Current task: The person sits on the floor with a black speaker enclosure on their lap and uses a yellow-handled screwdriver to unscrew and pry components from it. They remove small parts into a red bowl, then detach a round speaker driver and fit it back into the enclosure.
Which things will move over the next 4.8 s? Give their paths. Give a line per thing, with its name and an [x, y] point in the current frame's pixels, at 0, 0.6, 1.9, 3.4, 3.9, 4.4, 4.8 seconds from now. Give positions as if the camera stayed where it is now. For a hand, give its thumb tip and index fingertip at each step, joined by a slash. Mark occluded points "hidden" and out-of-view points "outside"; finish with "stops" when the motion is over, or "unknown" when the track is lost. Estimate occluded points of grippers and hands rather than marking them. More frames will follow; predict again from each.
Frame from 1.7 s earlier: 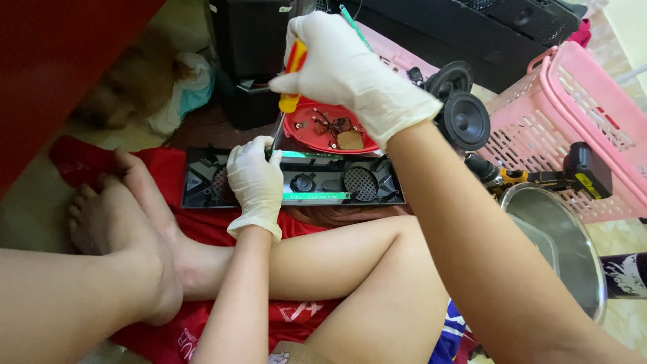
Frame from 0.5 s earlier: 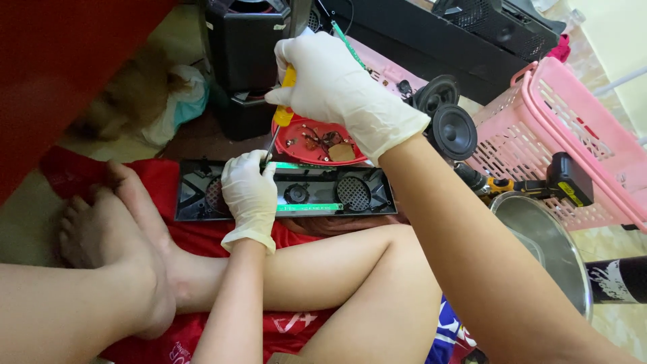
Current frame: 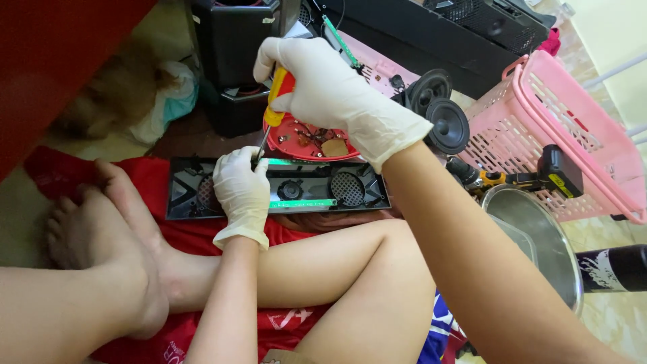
yellow and red screwdriver: [275, 109] [267, 105] [273, 111] [268, 112] [283, 120] [281, 117] [279, 103]
left hand: [264, 163]/[260, 157] [263, 162]/[258, 153] [262, 164]/[258, 155] [261, 165]/[257, 154] [263, 165]/[259, 156] [263, 165]/[260, 155] [276, 178]/[233, 138]
right hand: [282, 108]/[265, 79] [259, 83]/[273, 48] [254, 75]/[288, 66] [254, 97]/[269, 76] [281, 122]/[285, 98] [283, 119]/[282, 94] [271, 76]/[292, 54]

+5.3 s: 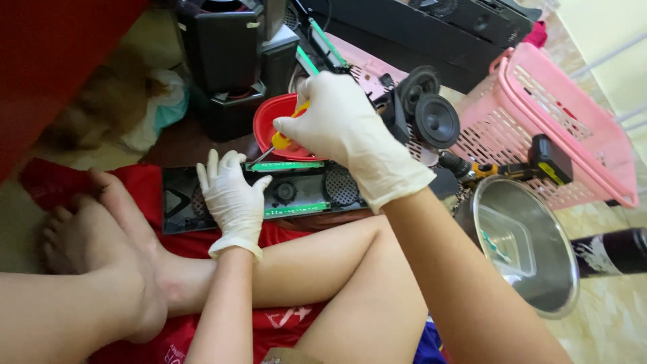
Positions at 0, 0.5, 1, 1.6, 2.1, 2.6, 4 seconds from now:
yellow and red screwdriver: [283, 138] [284, 205] [295, 218] [270, 228] [268, 221] [265, 240] [265, 237]
left hand: [273, 184]/[245, 159] [269, 182]/[242, 154] [264, 179]/[240, 155] [259, 181]/[234, 156] [261, 183]/[238, 159] [262, 185]/[238, 162] [256, 182]/[239, 161]
right hand: [279, 128]/[301, 121] [284, 210]/[294, 217] [291, 241]/[310, 218] [276, 222]/[261, 233] [270, 244]/[287, 240] [277, 228]/[255, 234] [258, 214]/[255, 229]

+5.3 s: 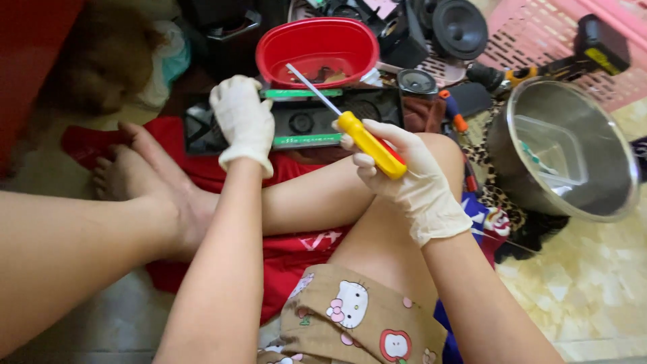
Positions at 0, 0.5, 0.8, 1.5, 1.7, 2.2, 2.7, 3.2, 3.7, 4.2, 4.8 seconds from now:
yellow and red screwdriver: [350, 123] [365, 135] [364, 136] [361, 134] [362, 133] [362, 134] [360, 134] [361, 133] [362, 128] [355, 132] [386, 138]
black speaker enclosure panel with green strips: [293, 120] [311, 115] stops
left hand: [270, 99]/[260, 83] [259, 78]/[239, 54] [303, 123]/[289, 103] [310, 145]/[302, 131] [311, 148]/[303, 135] [306, 159]/[301, 148] [308, 164]/[306, 155] [296, 156]/[297, 147] [288, 105]/[275, 97] [253, 93]/[247, 93] [275, 94]/[283, 125]
right hand: [369, 115]/[348, 126] [380, 130]/[360, 133] [380, 132]/[361, 135] [380, 131]/[362, 129] [380, 133]/[362, 129] [379, 134]/[362, 132] [378, 132]/[362, 131] [381, 132]/[362, 129] [376, 141]/[359, 113] [375, 156]/[356, 120] [445, 119]/[392, 112]

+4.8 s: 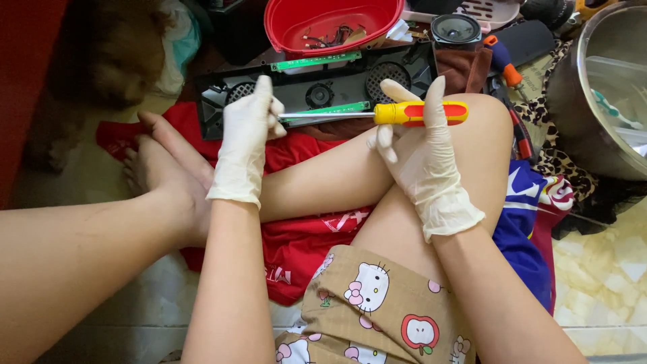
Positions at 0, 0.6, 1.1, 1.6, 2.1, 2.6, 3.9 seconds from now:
yellow and red screwdriver: [384, 114] [381, 124] [385, 118] [383, 118] [385, 117] [382, 119] [373, 128]
left hand: [263, 76]/[279, 109] [303, 100]/[297, 126] [307, 106]/[294, 131] [299, 105]/[288, 128] [304, 108]/[288, 135] [298, 104]/[286, 131] [295, 132]/[292, 152]
right hand: [451, 84]/[393, 80] [418, 89]/[383, 103] [420, 90]/[393, 99] [418, 89]/[389, 99] [418, 89]/[390, 100] [417, 89]/[389, 99] [377, 103]/[372, 110]

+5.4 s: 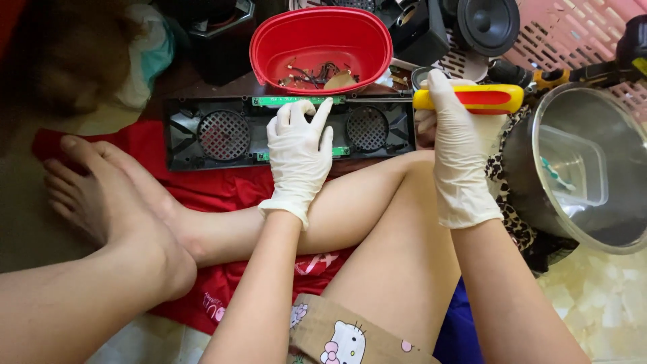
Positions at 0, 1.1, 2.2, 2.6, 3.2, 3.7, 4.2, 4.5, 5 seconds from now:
yellow and red screwdriver: [425, 99] [402, 88] [375, 72] [379, 72] [376, 71] [371, 72] [371, 68] [376, 73] [383, 87]
black speaker enclosure panel with green strips: [290, 131] [285, 134] [279, 137] stops
right hand: [439, 76]/[431, 86] [397, 59]/[414, 69] [386, 79]/[390, 43] [386, 73]/[400, 29] [384, 83]/[402, 25] [384, 80]/[392, 36] [387, 77]/[393, 34] [379, 57]/[411, 42] [391, 89]/[408, 64]

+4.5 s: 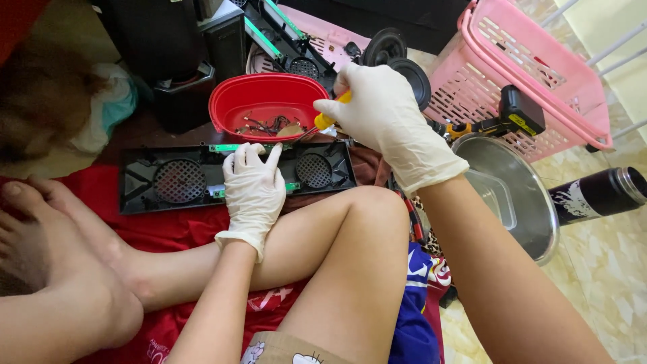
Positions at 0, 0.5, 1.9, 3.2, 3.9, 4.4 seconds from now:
yellow and red screwdriver: [323, 120] [330, 132] [337, 142] [331, 131] [328, 139] [319, 135]
right hand: [324, 108]/[348, 98] [336, 133]/[348, 114] [341, 156]/[349, 120] [341, 138]/[340, 112] [335, 152]/[323, 127] [323, 128]/[339, 117]

